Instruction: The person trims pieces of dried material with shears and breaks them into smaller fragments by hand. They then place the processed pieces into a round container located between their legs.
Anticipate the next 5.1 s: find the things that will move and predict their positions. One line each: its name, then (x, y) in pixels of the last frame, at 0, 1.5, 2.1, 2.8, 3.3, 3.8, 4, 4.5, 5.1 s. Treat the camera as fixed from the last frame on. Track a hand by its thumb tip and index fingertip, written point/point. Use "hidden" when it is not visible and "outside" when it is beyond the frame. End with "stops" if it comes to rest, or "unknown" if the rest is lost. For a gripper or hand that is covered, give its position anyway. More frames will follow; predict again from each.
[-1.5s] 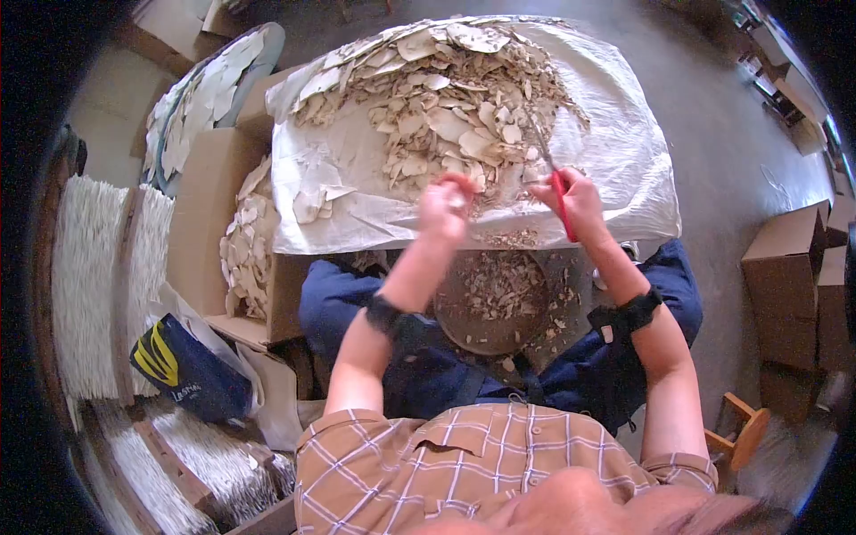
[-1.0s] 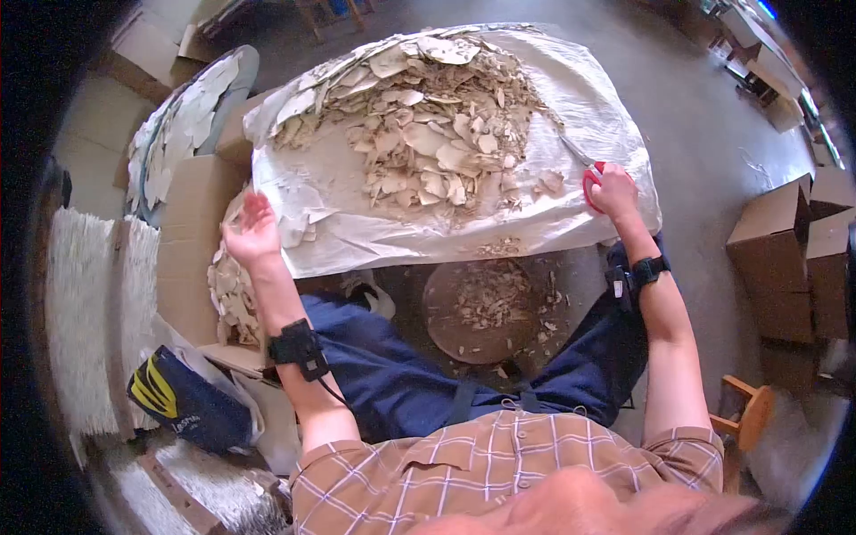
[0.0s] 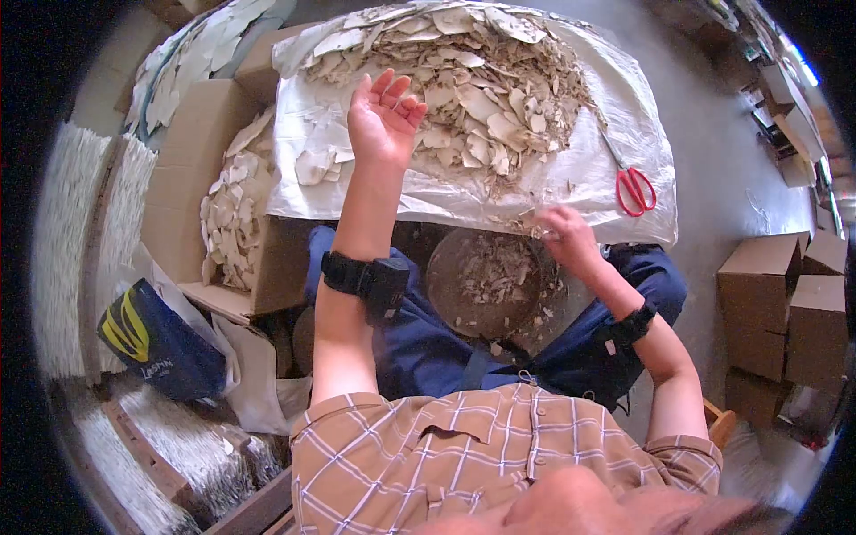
pale dried slice: hidden hidden (529, 117) (532, 116) (503, 99) (537, 113) (536, 118) (522, 107) (542, 121)
left hand: (365, 80)/(391, 74) (456, 86)/(467, 88) (503, 113)/(501, 113) (538, 119)/(529, 95) (512, 103)/(501, 87) (537, 118)/(522, 109) (539, 122)/(523, 110) (517, 108)/(503, 95) (557, 139)/(549, 129)
right hand: (552, 234)/(540, 218) (528, 176)/(520, 166) (552, 114)/(540, 114) (565, 124)/(559, 118) (567, 150)/(553, 148) (550, 129)/(537, 130) (550, 133)/(534, 137) (557, 146)/(554, 157) (565, 128)/(565, 130)

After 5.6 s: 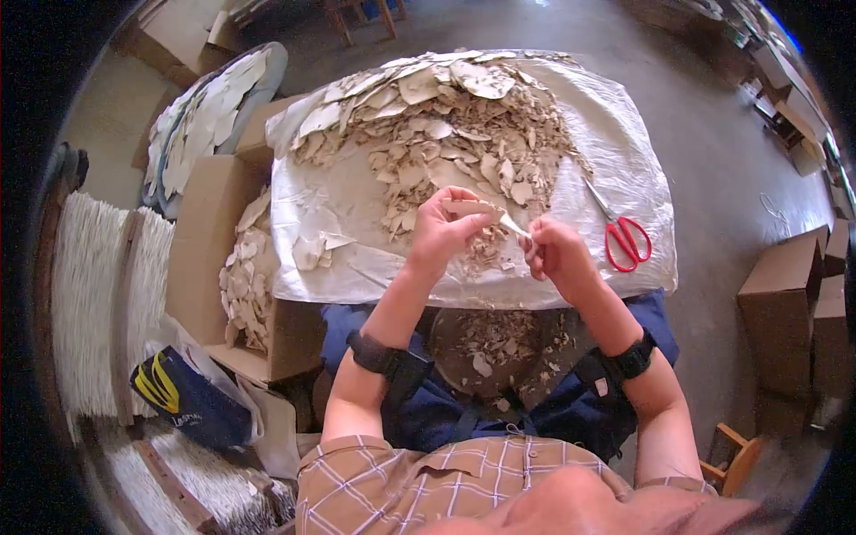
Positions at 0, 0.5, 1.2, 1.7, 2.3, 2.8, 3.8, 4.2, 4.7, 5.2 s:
pale dried slice: (476, 209) (445, 200) (439, 213) (449, 225) (480, 217) (487, 221) (491, 211) (479, 199) (494, 208) (493, 206)
left hand: (487, 213)/(477, 200) (442, 201)/(442, 193) (447, 216)/(443, 206) (448, 230)/(449, 221) (477, 214)/(480, 212) (479, 201)/(484, 204) (485, 207)/(489, 203) (473, 196)/(481, 191) (488, 200)/(494, 199) (495, 210)/(496, 211)
right hand: (537, 232)/(531, 239) (521, 289)/(509, 274) (502, 256)/(483, 230) (482, 238)/(479, 235) (487, 229)/(487, 234) (500, 220)/(493, 225) (509, 215)/(502, 224) (528, 192)/(524, 196) (507, 209)/(501, 209) (504, 219)/(508, 218)

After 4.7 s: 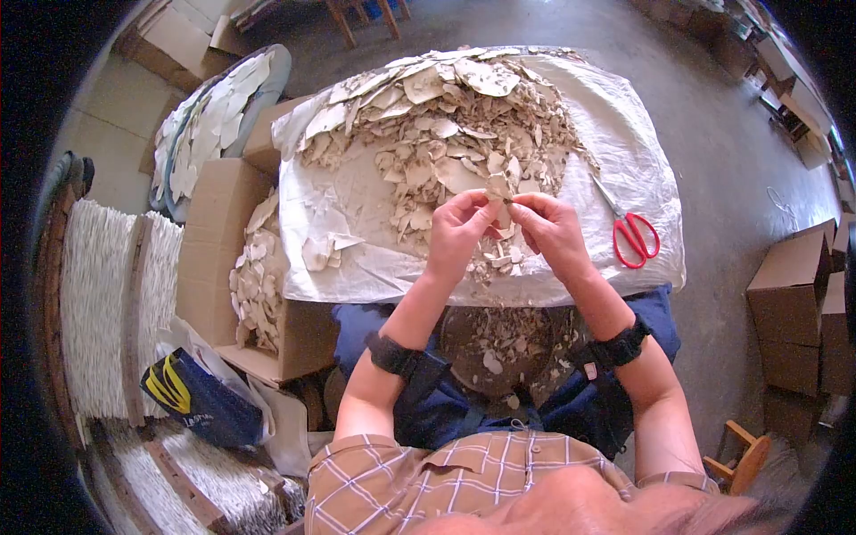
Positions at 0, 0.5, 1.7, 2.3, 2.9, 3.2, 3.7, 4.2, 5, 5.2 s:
pale dried slice: (500, 207) (499, 205) (499, 200) (494, 197) (466, 198) (445, 195) hidden hidden hidden hidden
broad oval dried slice: hidden hidden hidden hidden hidden (495, 217) (495, 217) (495, 217) (513, 193) (497, 204)
left hand: (494, 199)/(500, 198) (501, 209)/(503, 210) (498, 203)/(505, 208) (487, 191)/(494, 194) (462, 188)/(466, 190) (441, 190)/(444, 191) (293, 219)/(304, 211) (494, 219)/(476, 193) (493, 194)/(492, 179) (503, 205)/(501, 192)
right hand: (514, 208)/(508, 208) (511, 218)/(515, 217) (509, 217)/(521, 223) (512, 199)/(506, 205) (498, 240)/(500, 238) (491, 294)/(500, 303) (504, 314)/(507, 314) (531, 288)/(534, 287) (533, 199)/(529, 198) (516, 216)/(513, 212)

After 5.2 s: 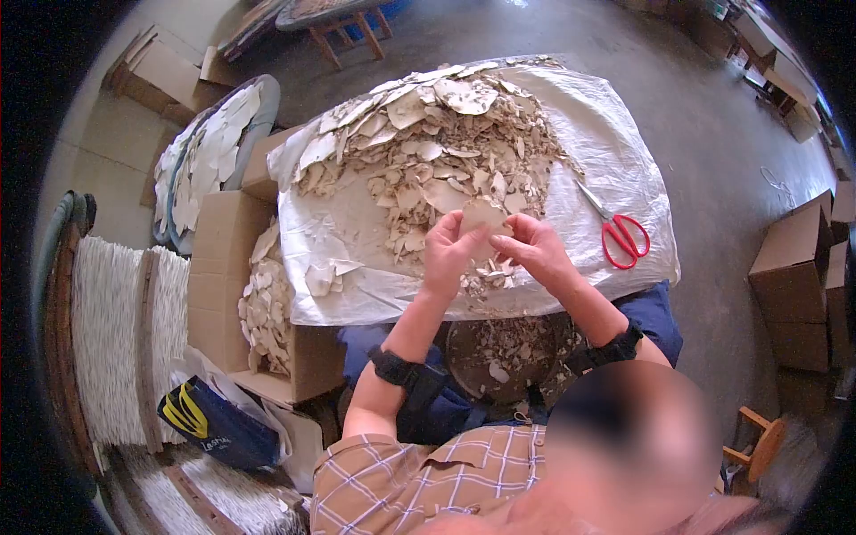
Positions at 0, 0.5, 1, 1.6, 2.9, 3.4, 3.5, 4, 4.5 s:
red-handled shears: (609, 218) (609, 218) (609, 218) (609, 218) (609, 218) (609, 218) (609, 218) (607, 220) (564, 235)
broad oval dried slice: (483, 221) (497, 232) (479, 235) (467, 214) (462, 234) (490, 226) (491, 227) (462, 210) (470, 212)
left hand: (484, 224)/(482, 211) (503, 243)/(503, 235) (472, 215)/(475, 209) (456, 210)/(462, 200) (451, 236)/(456, 229) (474, 223)/(482, 222) (482, 228)/(486, 222) (454, 213)/(455, 211) (460, 213)/(459, 213)
right hand: (498, 233)/(496, 228) (517, 233)/(513, 227) (544, 187)/(538, 194) (482, 241)/(479, 243) (496, 259)/(493, 258) (500, 225)/(498, 226) (502, 227)/(498, 226) (612, 237)/(619, 218) (559, 239)/(558, 217)

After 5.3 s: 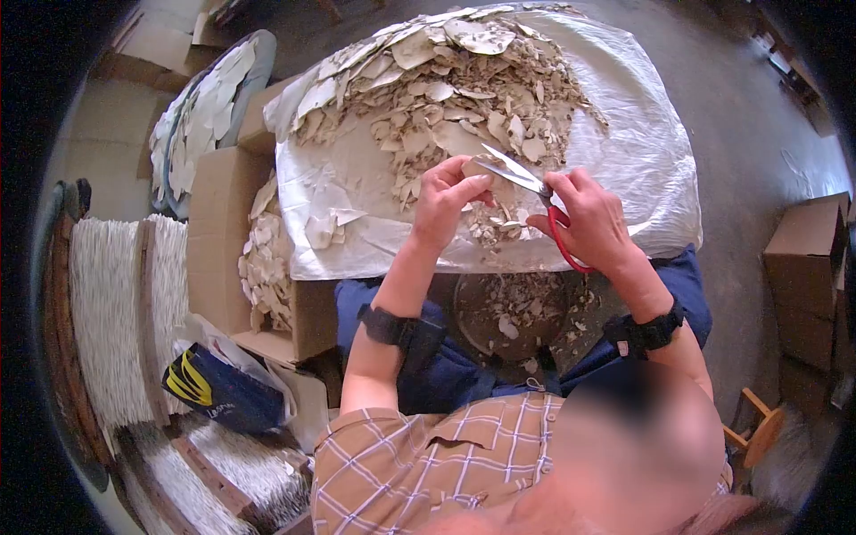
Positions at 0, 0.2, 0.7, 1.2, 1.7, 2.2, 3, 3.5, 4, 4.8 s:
red-handled shears: (547, 197) (545, 204) (545, 203) (541, 200) (535, 205) (532, 206) (542, 215) (524, 203) (534, 198) (573, 184)
broad oval dried slice: (479, 171) (480, 172) (476, 166) (473, 160) (471, 165) (470, 162) (475, 188) (457, 168) hidden hidden
small pale dried chip: hidden hidden hidden hidden hidden hidden hidden hidden (448, 202) (465, 174)
left hand: (484, 176)/(489, 170) (484, 178)/(491, 170) (473, 163)/(479, 159) (469, 158)/(474, 153) (473, 164)/(476, 159) (472, 160)/(475, 159) (471, 182)/(477, 174) (458, 170)/(466, 162) (285, 198)/(296, 187) (453, 168)/(457, 171)
right hand: (537, 218)/(553, 185) (535, 223)/(550, 193) (526, 215)/(544, 194) (531, 215)/(548, 184) (529, 213)/(543, 196) (525, 214)/(541, 201) (534, 220)/(546, 202) (519, 212)/(538, 191) (530, 206)/(548, 187) (557, 191)/(575, 171)

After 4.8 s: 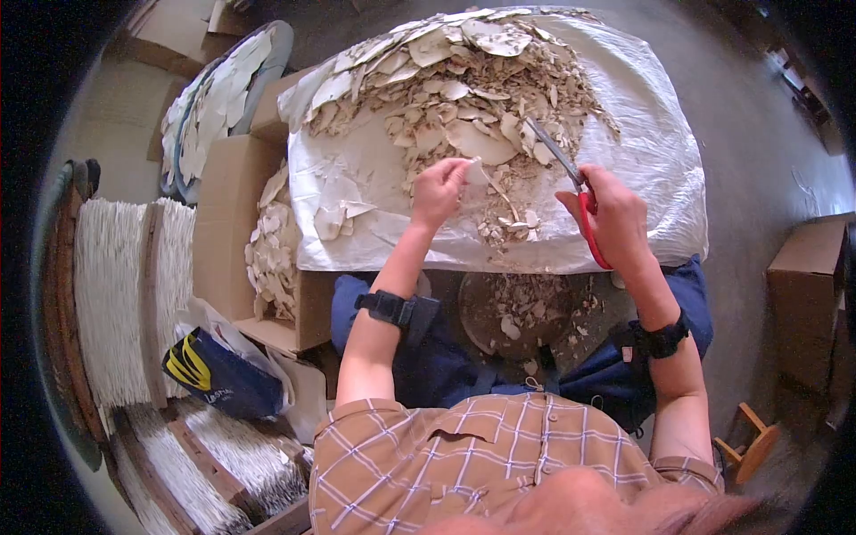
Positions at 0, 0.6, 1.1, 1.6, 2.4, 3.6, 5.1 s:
red-handled shears: (582, 187) (554, 191) (536, 195) (535, 195) (521, 181) (523, 185) (529, 185)
pointed white dried slice: hidden hidden hidden hidden (261, 287) (304, 252) hidden
left hand: (465, 167)/(469, 170) (285, 200)/(288, 196) (337, 186)/(343, 179) (261, 301)/(263, 299) (266, 299)/(259, 299) (301, 273)/(296, 266) outside
right hand: (567, 194)/(585, 176) (540, 203)/(558, 182) (528, 208)/(538, 185) (527, 205)/(536, 191) (518, 194)/(522, 175) (526, 199)/(524, 173) (530, 198)/(532, 175)

